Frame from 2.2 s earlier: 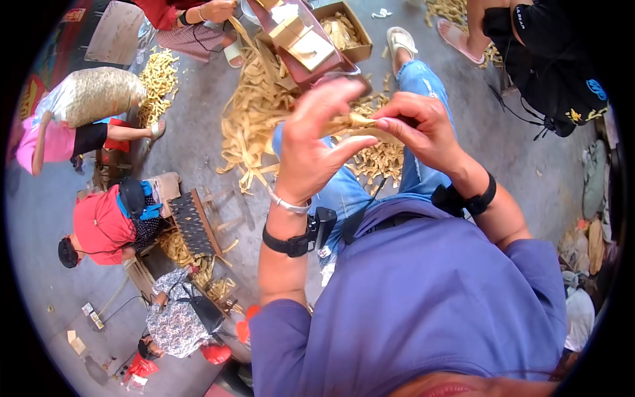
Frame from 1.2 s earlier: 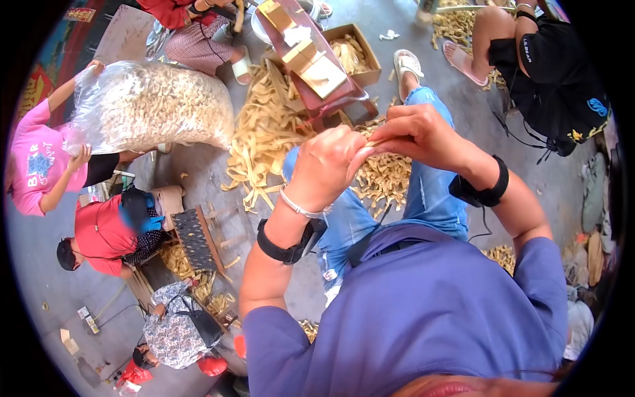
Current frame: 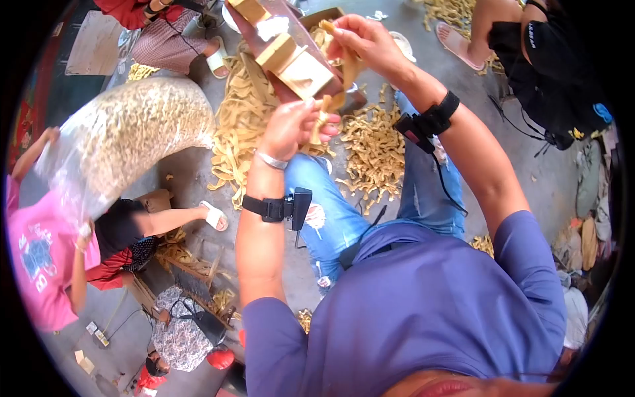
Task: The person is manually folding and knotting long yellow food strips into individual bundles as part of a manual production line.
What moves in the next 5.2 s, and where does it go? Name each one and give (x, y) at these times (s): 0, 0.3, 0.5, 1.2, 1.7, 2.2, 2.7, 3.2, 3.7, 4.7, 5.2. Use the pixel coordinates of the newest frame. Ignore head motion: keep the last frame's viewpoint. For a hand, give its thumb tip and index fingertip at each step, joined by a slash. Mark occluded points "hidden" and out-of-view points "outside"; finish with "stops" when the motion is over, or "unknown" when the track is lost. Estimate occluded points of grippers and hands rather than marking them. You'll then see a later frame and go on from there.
long yellow food strip: (342, 55) (370, 121) (406, 167) (432, 206) (427, 187) (409, 191) (392, 209) (374, 203) (354, 156) (335, 61) (418, 155)
left hand: (310, 99)/(329, 105) (349, 115)/(372, 114) (422, 174)/(419, 164) (419, 212)/(428, 209) (411, 196)/(412, 195) (411, 205)/(407, 192) (360, 209)/(352, 211) (381, 205)/(380, 190) (347, 154)/(347, 151) (330, 94)/(344, 102) (416, 181)/(419, 167)
right hand: (334, 31)/(330, 34) (386, 131)/(374, 130) (451, 189)/(441, 177) (428, 209)/(425, 193) (437, 187)/(420, 181) (422, 197)/(405, 188) (421, 200)/(416, 194) (394, 206)/(396, 198) (370, 159)/(370, 149) (332, 49)/(322, 52) (433, 142)/(420, 142)

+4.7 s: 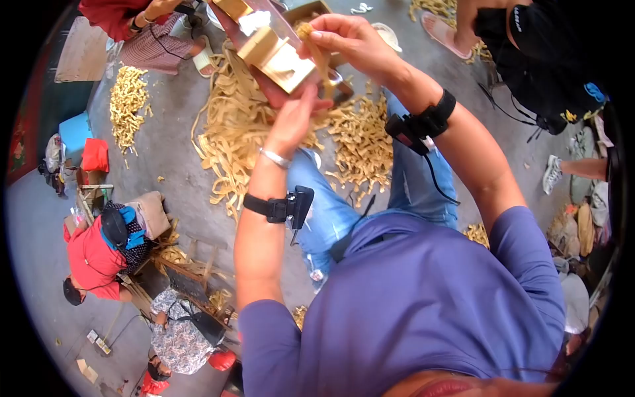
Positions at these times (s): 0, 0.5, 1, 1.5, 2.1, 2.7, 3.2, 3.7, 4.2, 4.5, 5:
long yellow food strip: (314, 48) (401, 134) (381, 163) (390, 151) (400, 153) (394, 173) (396, 175) (376, 184) (367, 180) (343, 148) (289, 63)
left hand: (311, 82)/(327, 90) (402, 162)/(404, 148) (371, 165)/(367, 166) (390, 165)/(376, 139) (399, 168)/(391, 156) (386, 183)/(390, 172) (370, 176)/(369, 182) (354, 180)/(349, 175) (356, 184)/(355, 176) (324, 161)/(323, 166) (273, 73)/(279, 77)
right hand: (310, 35)/(300, 39) (415, 118)/(401, 119) (384, 161)/(381, 147) (403, 159)/(395, 147) (423, 145)/(418, 141) (398, 188)/(385, 170) (412, 180)/(398, 181) (390, 194)/(381, 181) (373, 185)/(370, 178) (365, 141)/(366, 132) (301, 54)/(300, 50)

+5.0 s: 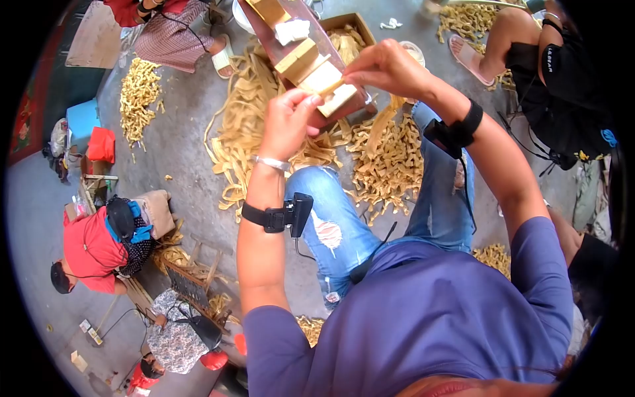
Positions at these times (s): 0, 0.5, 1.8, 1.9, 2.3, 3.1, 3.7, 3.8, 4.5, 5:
long yellow food strip: (335, 86) (382, 89) (434, 220) (436, 228) (423, 220) (377, 155) (359, 70) (375, 98) (447, 200) (448, 228)
left hand: (317, 95)/(322, 100) (329, 109)/(344, 121) (432, 223)/(426, 219) (435, 226)/(427, 219) (430, 230)/(426, 221) (364, 161)/(364, 159) (348, 117)/(351, 125) (358, 118)/(372, 125) (438, 218)/(437, 210) (447, 224)/(449, 225)
right hand: (351, 79)/(348, 73) (355, 51)/(353, 51) (435, 227)/(435, 215) (441, 235)/(438, 225) (434, 229)/(419, 217) (393, 151)/(390, 144) (351, 56)/(345, 58) (374, 83)/(360, 79) (456, 185)/(450, 182) (454, 231)/(445, 226)

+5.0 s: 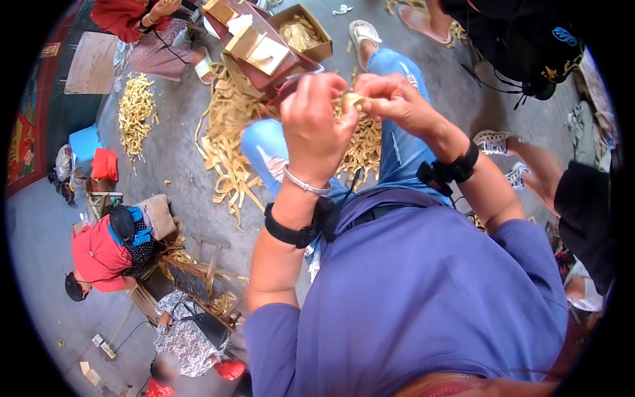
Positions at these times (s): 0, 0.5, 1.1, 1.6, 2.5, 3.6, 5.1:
long yellow food strip: (351, 101) (333, 105) (321, 108) (307, 102) (266, 43) (335, 78) (284, 66)
left hand: (347, 97)/(341, 91) (321, 110)/(315, 98) (322, 110)/(318, 114) (272, 101)/(267, 95) (257, 58)/(262, 62) (327, 76)/(323, 72) (273, 79)/(280, 84)
right hand: (362, 105)/(354, 106) (348, 106)/(332, 105) (335, 125)/(319, 112) (335, 97)/(332, 95) (270, 31)/(271, 28) (340, 68)/(341, 72) (298, 52)/(295, 48)

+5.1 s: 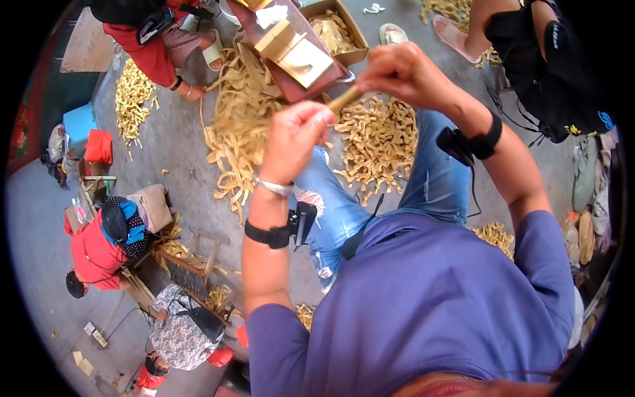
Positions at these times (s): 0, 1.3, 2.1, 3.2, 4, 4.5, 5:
long yellow food strip: (344, 99) (434, 121) (444, 156) (433, 168) (425, 173) (414, 196) (396, 193)
left hand: (328, 113)/(333, 118) (426, 131)/(425, 134) (439, 150)/(423, 140) (424, 170)/(422, 161) (429, 192)/(422, 174) (388, 199)/(387, 202) (383, 183)/(384, 177)
right hand: (366, 87)/(363, 80) (445, 134)/(446, 118) (450, 163)/(443, 159) (435, 177)/(428, 173) (430, 181)/(419, 166) (442, 196)/(436, 187) (409, 197)/(405, 190)

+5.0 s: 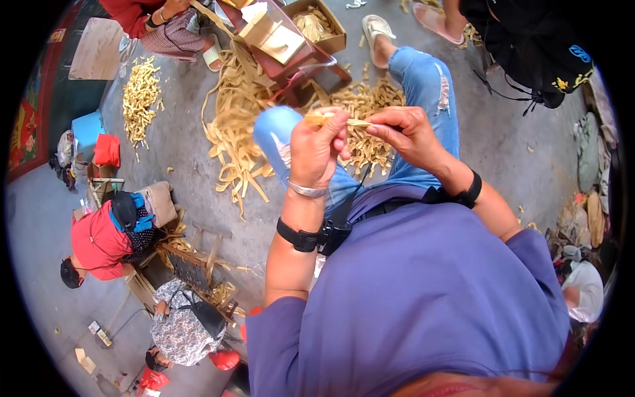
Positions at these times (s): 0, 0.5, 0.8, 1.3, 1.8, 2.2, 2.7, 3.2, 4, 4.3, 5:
long yellow food strip: (355, 123) (352, 109) (349, 103) (372, 110) (366, 92) (347, 109) (334, 116) (333, 109) (329, 84) (304, 66) (278, 46)
left hand: (336, 109)/(340, 109) (329, 101)/(342, 96) (354, 111)/(359, 110) (369, 118)/(367, 114) (366, 113)/(366, 110) (332, 95)/(335, 93) (307, 92)/(308, 104) (314, 90)/(314, 101) (326, 81)/(299, 54) (310, 68)/(284, 54) (271, 50)/(274, 53)
right hand: (371, 129)/(367, 124) (373, 129)/(366, 107) (378, 135)/(373, 126) (380, 107)/(376, 102) (363, 101)/(349, 92) (350, 115)/(354, 100) (323, 125)/(323, 94) (328, 121)/(334, 99) (335, 63)/(331, 55) (310, 68)/(303, 52) (286, 38)/(282, 35)

